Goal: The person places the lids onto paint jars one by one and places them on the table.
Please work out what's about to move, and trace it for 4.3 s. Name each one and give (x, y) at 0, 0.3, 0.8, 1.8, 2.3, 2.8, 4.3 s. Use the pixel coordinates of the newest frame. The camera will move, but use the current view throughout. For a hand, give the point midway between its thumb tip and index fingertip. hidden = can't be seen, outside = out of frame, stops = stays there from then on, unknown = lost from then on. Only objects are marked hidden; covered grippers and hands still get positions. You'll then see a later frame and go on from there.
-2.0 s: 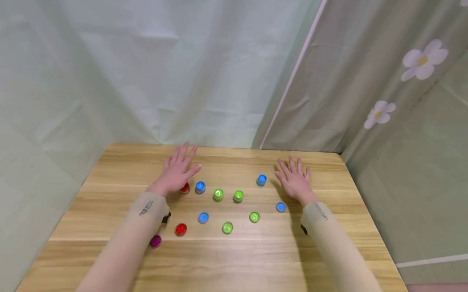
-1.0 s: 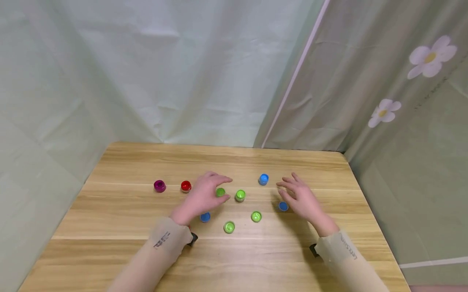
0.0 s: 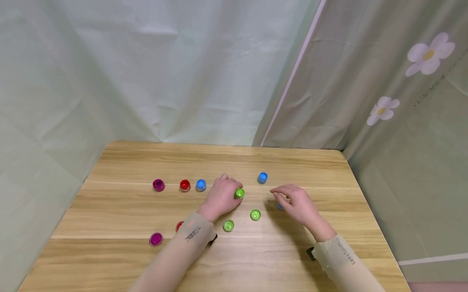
right hand: (265, 194) (264, 194) (262, 195) (255, 203) (253, 206) (246, 213) (242, 217)

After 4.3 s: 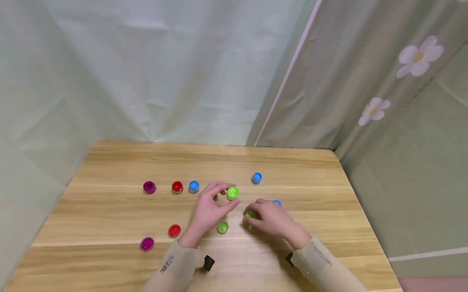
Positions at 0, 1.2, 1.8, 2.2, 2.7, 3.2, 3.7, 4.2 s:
small green paint jar: (233, 193) (232, 194) (234, 195) (232, 196) (234, 197) (236, 202) (240, 201) (234, 199)
round green jar lid: (249, 215) (252, 206) (249, 187) (236, 191) (236, 194) (237, 200) (241, 199) (235, 197)
left hand: (229, 194) (230, 196) (232, 196) (231, 196) (233, 197) (234, 201) (237, 203) (234, 201)
right hand: (237, 218) (243, 209) (238, 190) (225, 192) (226, 196) (229, 201) (233, 204) (227, 198)

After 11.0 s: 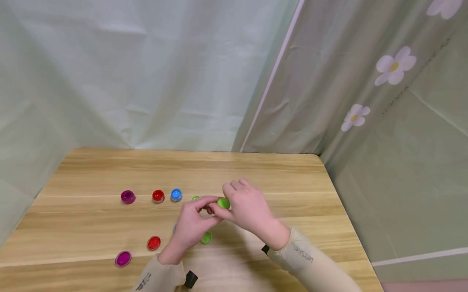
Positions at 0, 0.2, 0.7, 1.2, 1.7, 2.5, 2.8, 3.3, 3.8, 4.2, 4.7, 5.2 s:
small green paint jar: (222, 204) (222, 204) (220, 205) (222, 195) (226, 190) (221, 193) stops
round green jar lid: (223, 203) (223, 203) (221, 203) (222, 193) (226, 188) (222, 191) stops
left hand: (217, 208) (217, 208) (217, 205) (217, 195) (219, 191) (215, 193) (217, 190) (233, 182) (237, 183) stops
right hand: (214, 205) (214, 203) (220, 197) (241, 192) (247, 194) (249, 199) (250, 200) (254, 202) (256, 202) (256, 204) stops

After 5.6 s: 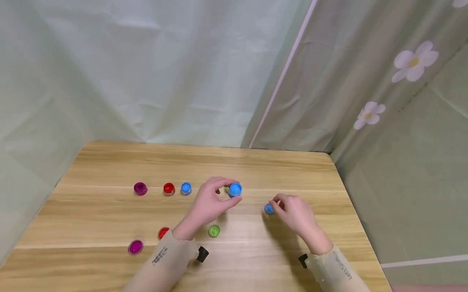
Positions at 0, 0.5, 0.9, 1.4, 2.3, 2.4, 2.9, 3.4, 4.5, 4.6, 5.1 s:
small blue paint jar: (235, 190) (223, 193) (223, 196) (223, 197) (225, 197) (224, 196) (224, 197) (228, 198) (226, 199) (227, 200) (231, 205)
round blue jar lid: (269, 208) (269, 208) (269, 208) (269, 208) (269, 209) (269, 208) (267, 205) (257, 199) (230, 195) (231, 195) (234, 204)
left hand: (233, 192) (222, 195) (221, 197) (220, 198) (221, 199) (221, 198) (222, 198) (225, 200) (226, 200) (228, 202) (230, 205)
right hand: (263, 205) (262, 205) (259, 209) (258, 209) (258, 210) (257, 207) (255, 206) (245, 200) (221, 195) (222, 195) (224, 201)

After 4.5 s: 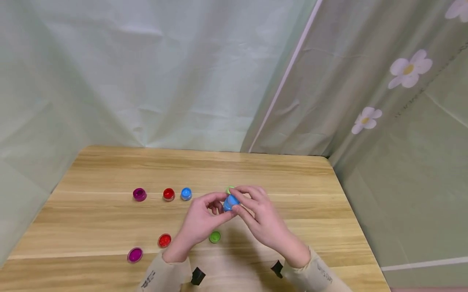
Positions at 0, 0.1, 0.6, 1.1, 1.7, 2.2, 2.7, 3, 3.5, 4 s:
small blue paint jar: (229, 204) (229, 206) (234, 211) (234, 209) (228, 207) (233, 210) (233, 209) (234, 214) (233, 210) (234, 211)
round blue jar lid: (233, 200) (233, 201) (236, 209) (236, 206) (230, 205) (236, 208) (235, 208) (236, 214) (235, 208) (236, 208)
right hand: (222, 200) (224, 201) (226, 206) (227, 209) (225, 202) (222, 208) (229, 215) (226, 215) (229, 209) (228, 212)

